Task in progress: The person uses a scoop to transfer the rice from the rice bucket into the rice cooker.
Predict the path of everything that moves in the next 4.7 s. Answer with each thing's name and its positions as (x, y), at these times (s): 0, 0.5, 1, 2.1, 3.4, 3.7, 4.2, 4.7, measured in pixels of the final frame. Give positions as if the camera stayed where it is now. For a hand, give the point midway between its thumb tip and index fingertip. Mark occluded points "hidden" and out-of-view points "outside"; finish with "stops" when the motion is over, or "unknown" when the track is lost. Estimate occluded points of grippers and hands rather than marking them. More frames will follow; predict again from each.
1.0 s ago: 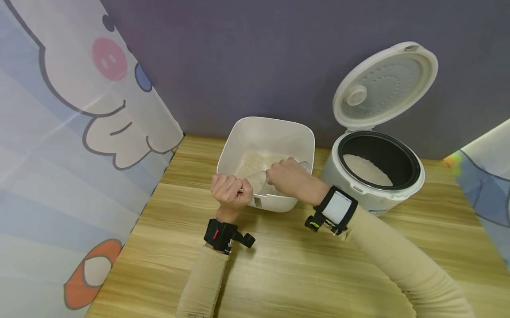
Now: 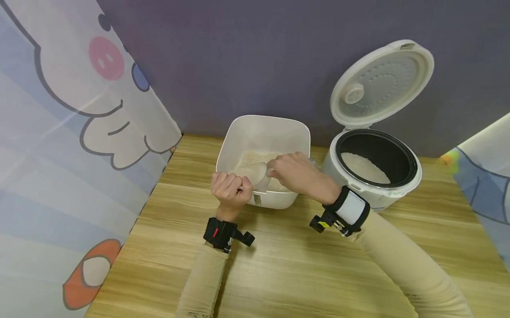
clear plastic scoop: (261, 173) (261, 170) (262, 165) (299, 151) (395, 152) stops
right hand: (272, 178) (276, 175) (275, 165) (323, 150) (429, 159) (432, 162) stops

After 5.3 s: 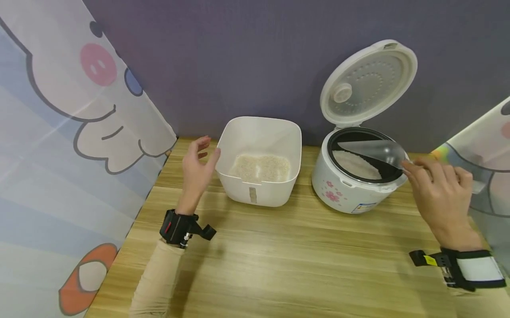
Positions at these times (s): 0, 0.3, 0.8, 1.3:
clear plastic scoop: (383, 153) (381, 152) (378, 152) (370, 152)
left hand: (213, 144) (216, 141) (225, 146) (216, 143)
right hand: (421, 165) (415, 164) (407, 165) (400, 169)

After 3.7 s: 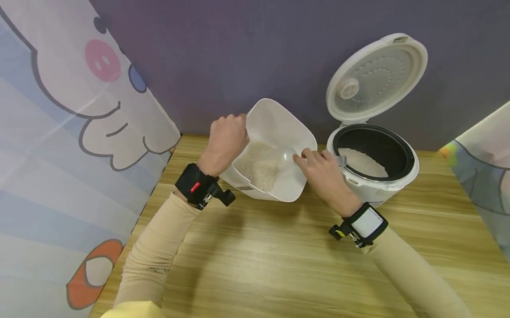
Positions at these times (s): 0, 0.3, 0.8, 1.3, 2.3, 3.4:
clear plastic scoop: hidden (282, 162) (279, 168) (275, 175) (267, 179) (290, 158)

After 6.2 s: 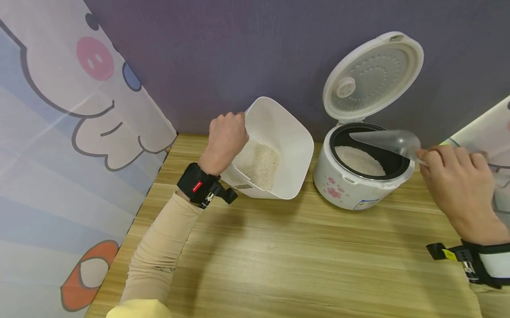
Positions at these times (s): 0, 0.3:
right hand: (439, 153) (427, 152)

